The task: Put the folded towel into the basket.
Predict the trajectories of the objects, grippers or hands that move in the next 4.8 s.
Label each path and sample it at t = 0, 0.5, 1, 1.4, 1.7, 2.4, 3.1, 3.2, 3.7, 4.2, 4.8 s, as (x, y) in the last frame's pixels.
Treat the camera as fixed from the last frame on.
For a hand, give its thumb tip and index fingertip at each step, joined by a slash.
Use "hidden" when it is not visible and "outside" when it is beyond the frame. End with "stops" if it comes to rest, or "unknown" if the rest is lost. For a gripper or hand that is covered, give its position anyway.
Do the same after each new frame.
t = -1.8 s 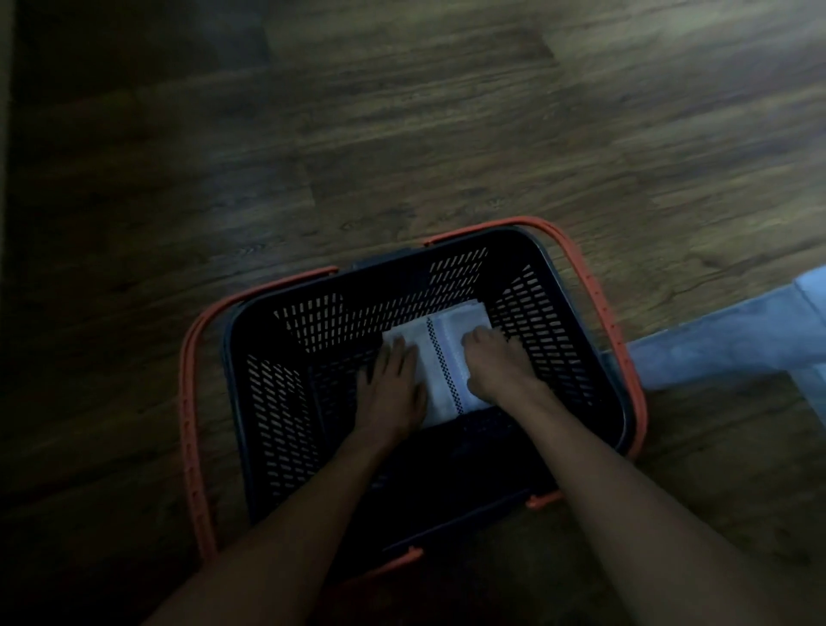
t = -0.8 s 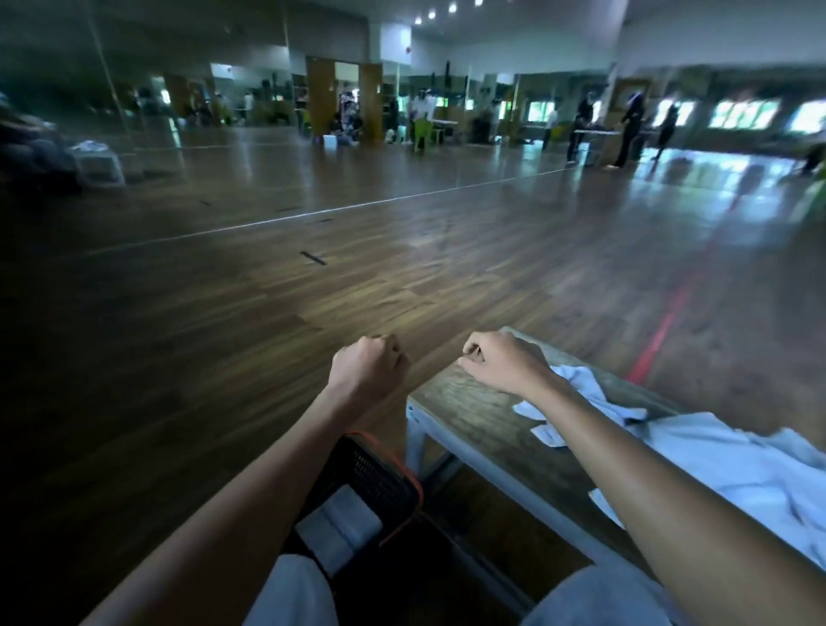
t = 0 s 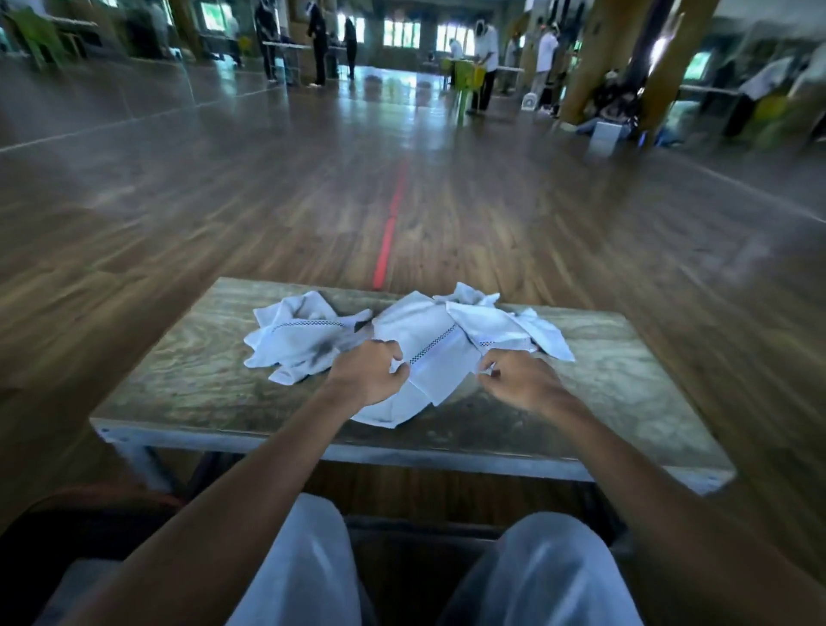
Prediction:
white towel with checkered stripe: (427, 342) (421, 346) (439, 333) (479, 281) (481, 280) (485, 213) (499, 132) (499, 117) (477, 184) (474, 226) (451, 360)
left hand: (406, 359)/(399, 352) (416, 386)/(420, 371) (447, 337)/(442, 343) (495, 161)/(495, 163) (506, 166)/(504, 156) outside/(423, 19) outside outside outside outside (366, 377)/(367, 380)
right hand: (479, 373)/(480, 371) (432, 394)/(437, 386) (474, 339)/(474, 340) (523, 186)/(528, 179) (522, 203)/(534, 220) (599, 207)/(605, 219) outside outside outside outside (545, 384)/(543, 390)

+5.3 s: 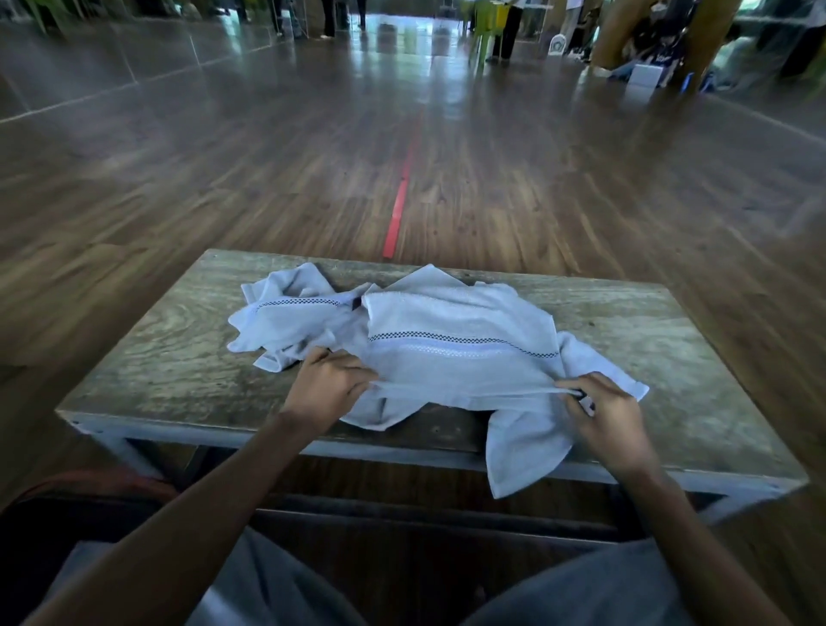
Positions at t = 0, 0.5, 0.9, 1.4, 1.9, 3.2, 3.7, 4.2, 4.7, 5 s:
white towel with checkered stripe: (461, 346) (461, 348) (472, 324) (513, 246) (520, 310) (448, 384) (447, 384) (445, 380) (464, 295) (465, 238)
left hand: (366, 382)/(372, 385) (362, 391)/(360, 390) (360, 319)/(355, 312) (331, 103)/(328, 101) (319, 131)/(325, 132) (337, 384)/(342, 379) (337, 423)/(348, 408) (339, 420)/(336, 416) (310, 232)/(311, 227) (300, 180)/(300, 175)
right hand: (569, 404)/(557, 393) (552, 415)/(553, 403) (604, 353)/(591, 336) (761, 86)/(728, 100) (794, 119)/(760, 132) (569, 394)/(560, 393) (566, 431)/(557, 421) (552, 415)/(555, 410) (623, 223)/(601, 235) (654, 170)/(623, 181)

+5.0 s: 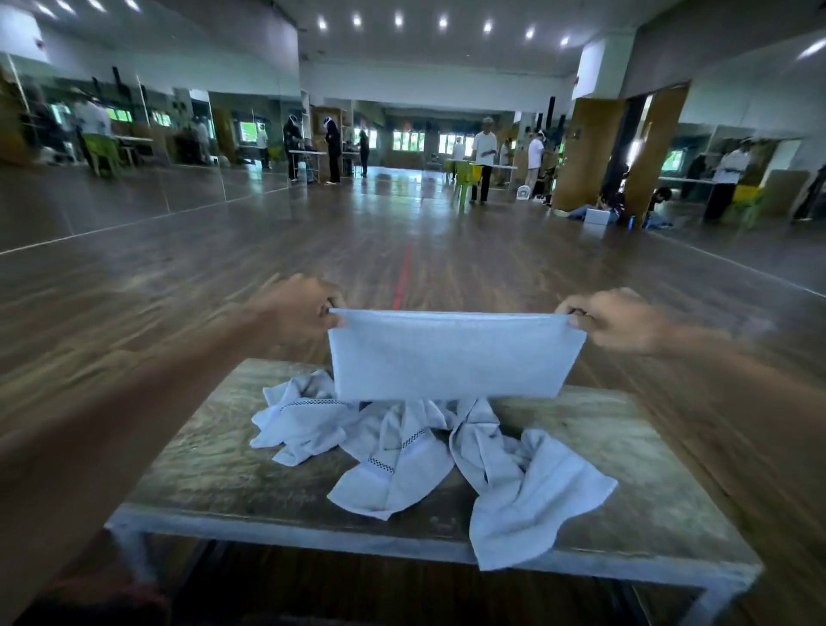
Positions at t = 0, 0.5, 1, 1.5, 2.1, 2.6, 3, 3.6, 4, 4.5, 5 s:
white towel with checkered stripe: (453, 355) (436, 481) (428, 482) (423, 487) (430, 487) (419, 486) (416, 487) (415, 483) (397, 464) (376, 476) (369, 483)
left hand: (342, 316)/(342, 312) (330, 431)/(329, 436) (339, 427)/(337, 434) (408, 484)/(409, 461) (388, 489)/(368, 448) (517, 505)/(499, 502) (522, 538)/(500, 516) (512, 519)/(503, 518) (425, 479)/(436, 470) (336, 497)/(326, 500) (320, 502)/(314, 513)
right hand: (572, 313)/(555, 319) (541, 427)/(532, 434) (513, 427)/(503, 429) (433, 476)/(435, 455) (477, 484)/(499, 466) (507, 439)/(495, 428) (502, 446)/(492, 437) (499, 438)/(499, 433) (475, 408)/(455, 403) (353, 427)/(353, 432) (337, 434)/(353, 437)

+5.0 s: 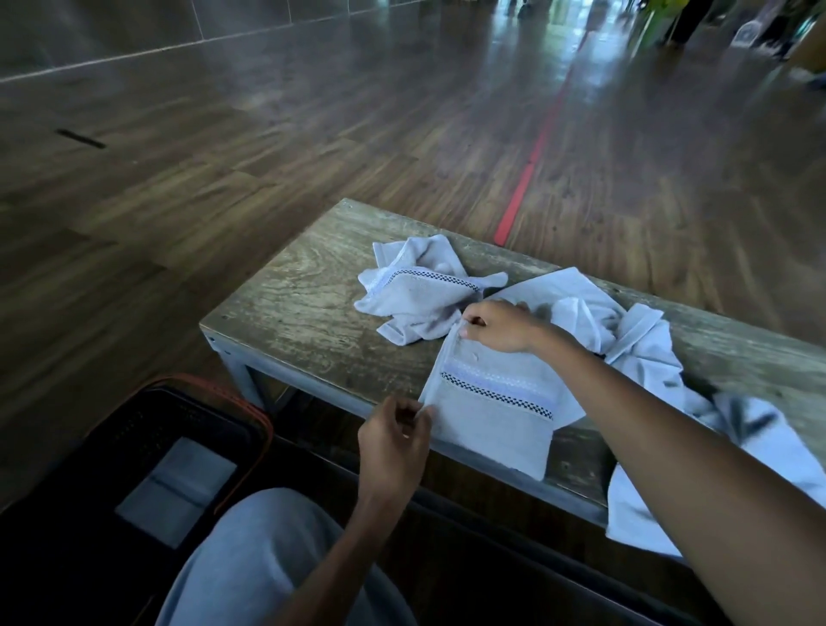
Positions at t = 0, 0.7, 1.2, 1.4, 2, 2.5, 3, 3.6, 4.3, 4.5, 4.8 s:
white towel with checkered stripe: (494, 398) (512, 380) (597, 455) (585, 462) (586, 453) (585, 451) (579, 439) (584, 443) (582, 442) (582, 443) (607, 457)
left hand: (432, 404)/(424, 414) (442, 369)/(441, 366) (549, 365)/(551, 373) (548, 382)/(547, 388) (546, 369)/(544, 372) (546, 367)/(538, 370) (512, 451)/(513, 456) (535, 479)/(520, 492) (538, 488)/(528, 482) (526, 465)/(517, 488) (552, 432)/(539, 419)
right hand: (460, 324)/(479, 334) (515, 306)/(521, 317) (667, 409)/(659, 397) (648, 425)/(651, 410) (648, 406)/(654, 405) (592, 417)/(592, 398) (536, 425)/(570, 375) (537, 417)/(566, 370) (540, 416)/(566, 370) (538, 417)/(564, 372) (674, 424)/(665, 412)

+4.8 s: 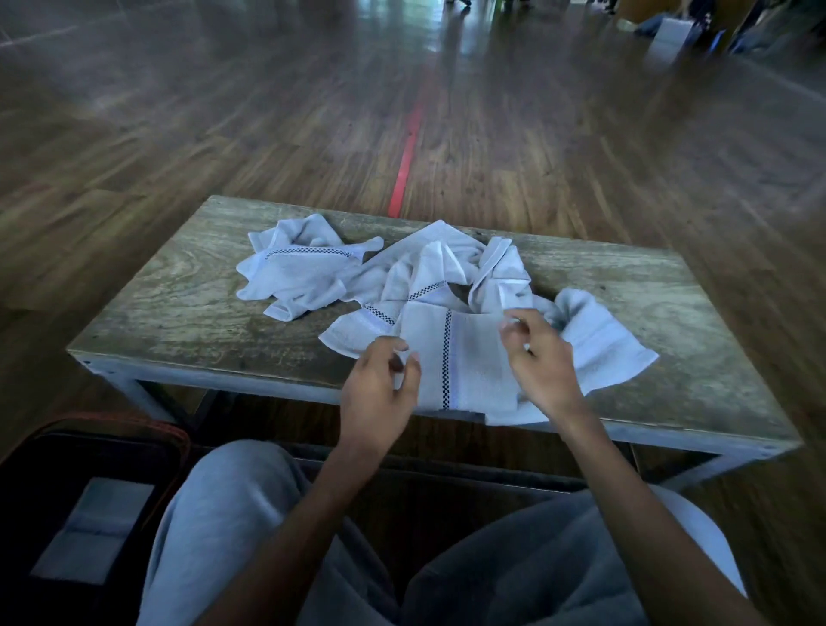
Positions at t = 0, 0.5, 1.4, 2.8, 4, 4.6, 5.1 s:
white towel with checkered stripe: (458, 360) (460, 359) (458, 359) (456, 359) (476, 358) stops
left hand: (413, 353)/(404, 346) (474, 356)/(457, 319) (471, 353)/(452, 319) (412, 338)/(396, 327) (433, 307)/(428, 297) (448, 345)/(428, 324) (436, 335)/(421, 308)
right hand: (502, 321)/(500, 315) (506, 399)/(504, 391) (501, 380)/(507, 390) (493, 334)/(514, 344) (526, 318)/(528, 313) (518, 353)/(536, 342) (525, 342)/(540, 312)

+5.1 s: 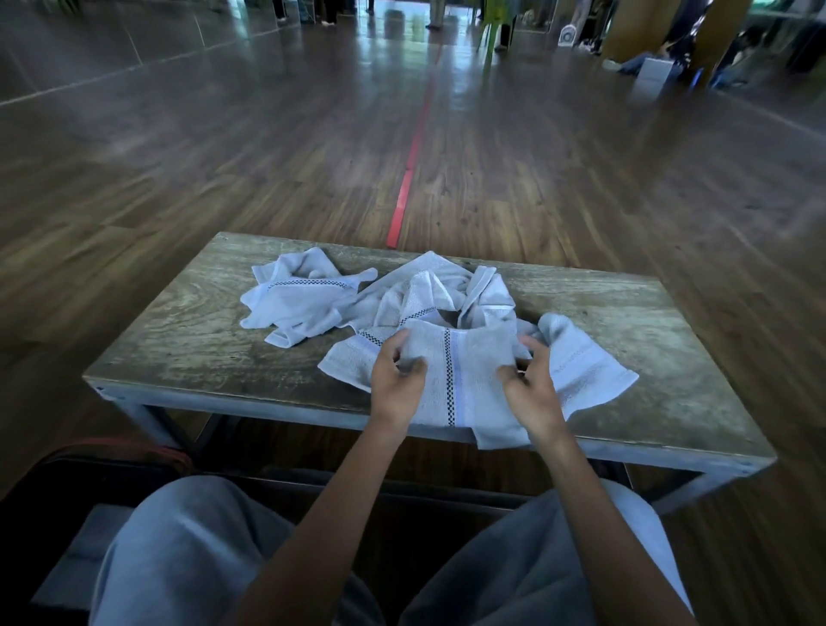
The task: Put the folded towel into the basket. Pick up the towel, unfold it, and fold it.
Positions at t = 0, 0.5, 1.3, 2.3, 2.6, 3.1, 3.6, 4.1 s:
white towel with checkered stripe: (460, 374) (257, 376) outside (85, 559) (91, 560) (73, 556) (73, 556) hidden
left hand: (422, 359)/(408, 334) (196, 376)/(189, 342) outside (73, 582)/(24, 597) (81, 580)/(37, 582) outside outside (365, 301)/(355, 296)
right hand: (505, 365)/(518, 337) (326, 332)/(302, 320) (25, 546)/(3, 515) (119, 523)/(91, 510) (118, 522)/(85, 510) (34, 492)/(45, 475) (112, 327)/(139, 306) (475, 310)/(481, 301)

